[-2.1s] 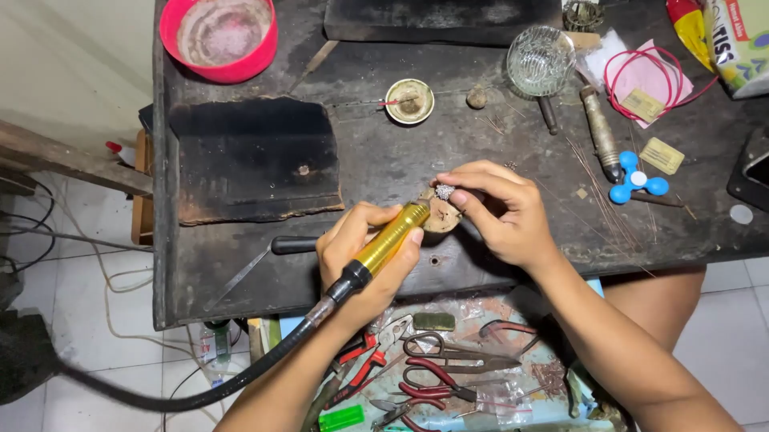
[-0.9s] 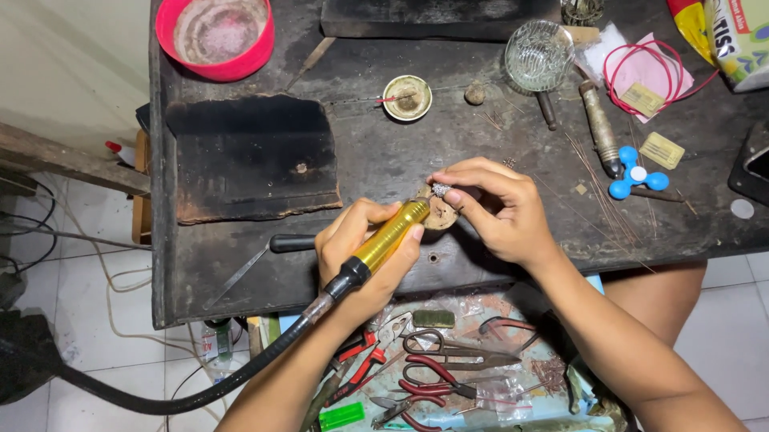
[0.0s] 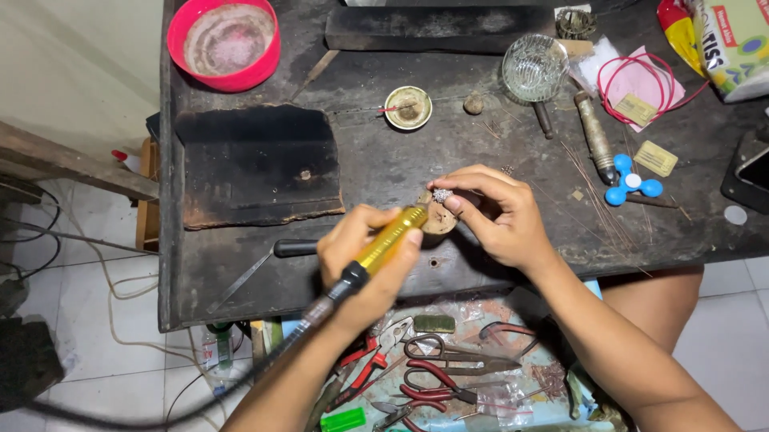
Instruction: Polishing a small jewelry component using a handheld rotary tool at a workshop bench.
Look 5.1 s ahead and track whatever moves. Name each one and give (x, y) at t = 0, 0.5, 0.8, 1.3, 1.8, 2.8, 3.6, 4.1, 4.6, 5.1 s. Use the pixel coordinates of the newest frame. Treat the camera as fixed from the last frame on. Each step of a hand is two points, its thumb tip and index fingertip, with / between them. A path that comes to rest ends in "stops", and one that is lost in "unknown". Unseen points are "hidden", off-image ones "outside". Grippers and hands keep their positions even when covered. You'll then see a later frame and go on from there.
gold rotary tool handpiece with black flexible shaft: (380, 250) (374, 240) (374, 240) (394, 247) (412, 248) (392, 255) (404, 257) (405, 256) (410, 253) (420, 245)
left hand: (411, 232)/(396, 223) (408, 224)/(391, 215) (408, 223)/(390, 214) (424, 232)/(405, 219) (425, 228)/(424, 217) (420, 239)/(403, 225) (431, 241)/(417, 229) (434, 240)/(417, 229) (437, 235)/(420, 228) (432, 226)/(427, 216)
right hand: (443, 197)/(435, 184) (442, 197)/(440, 187) (441, 198)/(439, 188) (442, 198)/(440, 190) (439, 199)/(439, 191) (443, 193)/(437, 178) (444, 192)/(443, 182) (441, 189)/(445, 193) stops

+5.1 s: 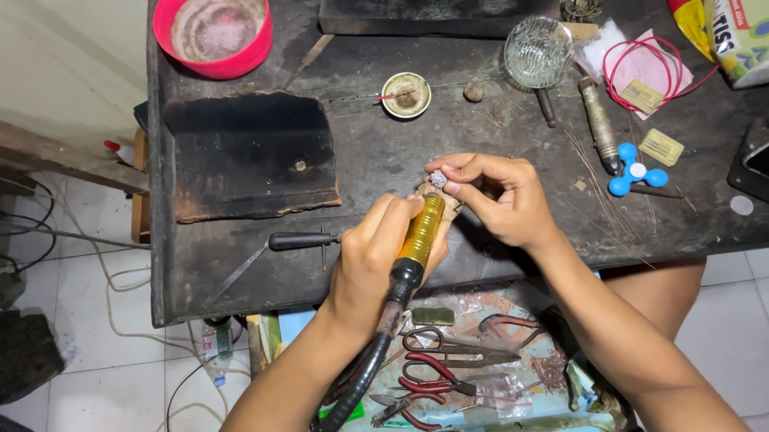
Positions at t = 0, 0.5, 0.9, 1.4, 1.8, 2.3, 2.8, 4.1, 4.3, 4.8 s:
gold rotary tool handpiece with black flexible shaft: (418, 239) (389, 241) (392, 240) (395, 237) (399, 227) (372, 223) (381, 223) (389, 225) (391, 224) (399, 220)
left hand: (431, 219)/(426, 209) (419, 226)/(397, 213) (421, 227)/(399, 214) (425, 227)/(403, 213) (425, 214)/(403, 204) (408, 208)/(387, 199) (413, 207)/(395, 199) (422, 212)/(397, 201) (422, 211)/(400, 203) (428, 210)/(406, 201)
right hand: (439, 183)/(447, 190) (442, 179)/(442, 181) (443, 181)/(443, 181) (443, 180)/(441, 182) (441, 180)/(444, 186) (442, 179)/(439, 169) (443, 181)/(437, 162) (435, 183)/(434, 166) stops

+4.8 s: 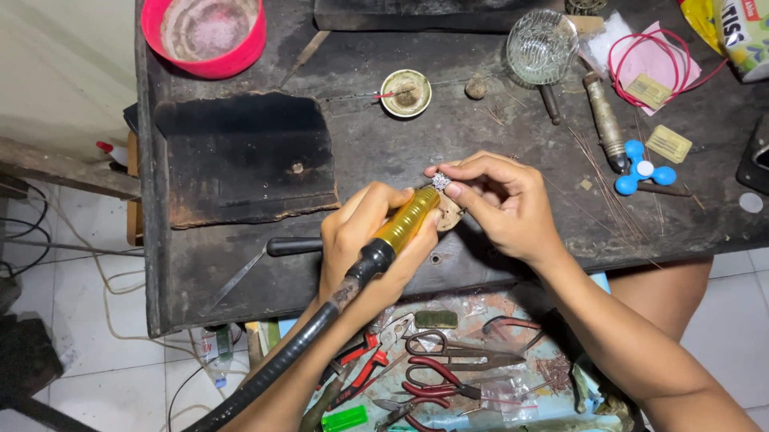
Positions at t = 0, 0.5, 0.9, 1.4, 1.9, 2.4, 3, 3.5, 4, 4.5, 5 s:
gold rotary tool handpiece with black flexible shaft: (400, 227) (396, 225) (382, 230) (388, 233) (397, 233) (383, 247) (373, 222) (382, 241) (385, 245) stops
left hand: (431, 216)/(407, 206) (431, 213)/(405, 207) (417, 212)/(395, 207) (423, 218)/(401, 210) (428, 220)/(408, 210) (420, 226)/(397, 216) (409, 204)/(391, 198) (418, 219)/(401, 208) (418, 226)/(397, 214) stops
right hand: (438, 186)/(436, 175) (437, 187)/(435, 175) (438, 187)/(437, 176) (438, 186)/(436, 175) (438, 186)/(438, 180) (440, 185)/(437, 172) (448, 180)/(438, 163) (449, 182)/(444, 162) (449, 185)/(441, 170) stops

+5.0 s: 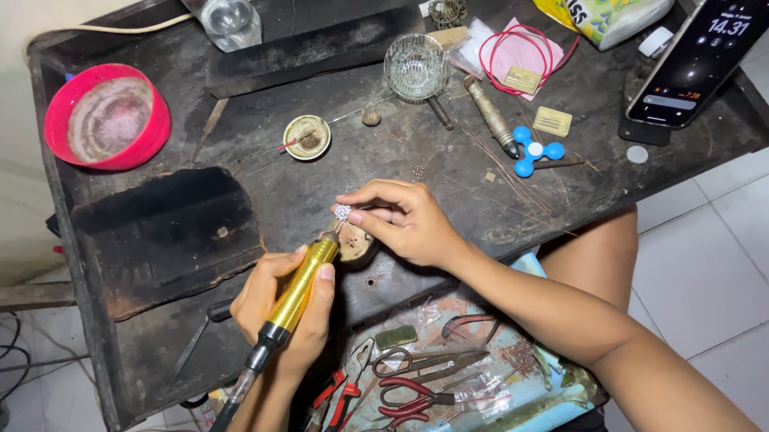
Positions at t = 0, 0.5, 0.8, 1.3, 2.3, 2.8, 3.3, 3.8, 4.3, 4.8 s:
gold rotary tool handpiece with black flexible shaft: (297, 292) (299, 288) (296, 287) (301, 287) (303, 288) (309, 289) (290, 282) (309, 287) (316, 289) (296, 288)
left hand: (323, 267)/(302, 260) (324, 258)/(306, 256) (318, 257)/(302, 255) (326, 260)/(308, 257) (328, 260)/(309, 260) (334, 262)/(315, 261) (324, 253)/(300, 250) (335, 259)/(315, 257) (337, 256)/(321, 256) (324, 262)/(302, 258)

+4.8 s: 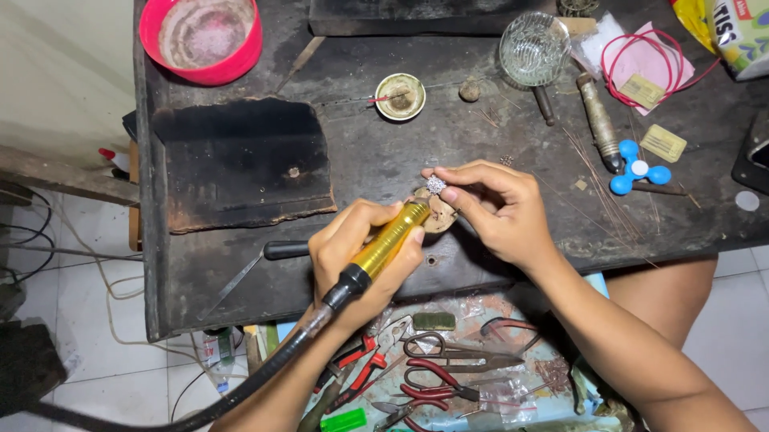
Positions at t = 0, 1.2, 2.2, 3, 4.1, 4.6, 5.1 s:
gold rotary tool handpiece with black flexible shaft: (382, 248) (403, 251) (378, 244) (388, 246) (381, 254) (369, 254) (370, 254)
small silver jeweled cluster piece: (435, 185) (434, 186) (436, 186) (435, 186) (437, 183) (439, 186) (456, 186)
left hand: (417, 229)/(395, 219) (434, 232)/(414, 224) (415, 225)/(394, 212) (422, 229)/(401, 216) (419, 234)/(401, 223) (403, 232)/(388, 221) (404, 230)/(389, 219)
right hand: (435, 189)/(432, 177) (437, 192)/(437, 188) (439, 192)/(435, 167) (439, 192)/(447, 198) (437, 191)/(441, 178) (444, 189)/(441, 171) (457, 197)/(462, 173)

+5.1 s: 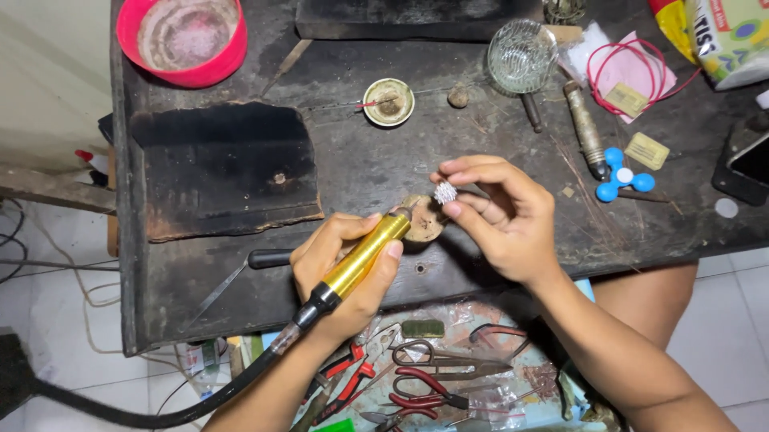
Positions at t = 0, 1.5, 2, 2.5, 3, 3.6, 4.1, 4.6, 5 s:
gold rotary tool handpiece with black flexible shaft: (357, 263) (363, 253) (364, 250) (364, 250) (363, 251) (372, 245) (372, 241) (368, 240) (334, 264)
small silver jeweled cluster piece: (445, 193) (427, 191) (426, 192) (424, 194) (424, 194) (422, 195) (423, 194) (423, 192) (499, 145)
left hand: (391, 238)/(376, 227) (396, 229)/(379, 219) (396, 226)/(380, 219) (398, 228)/(381, 219) (399, 229)/(381, 220) (408, 222)/(388, 216) (409, 219)/(388, 219) (406, 218)/(384, 218) (370, 239)/(356, 227)
right hand: (445, 205)/(450, 180) (432, 198)/(431, 172) (432, 202)/(432, 180) (428, 200)/(428, 183) (428, 201)/(427, 188) (425, 198)/(425, 191) (427, 198)/(425, 192) (428, 198)/(428, 191) (502, 148)/(507, 146)

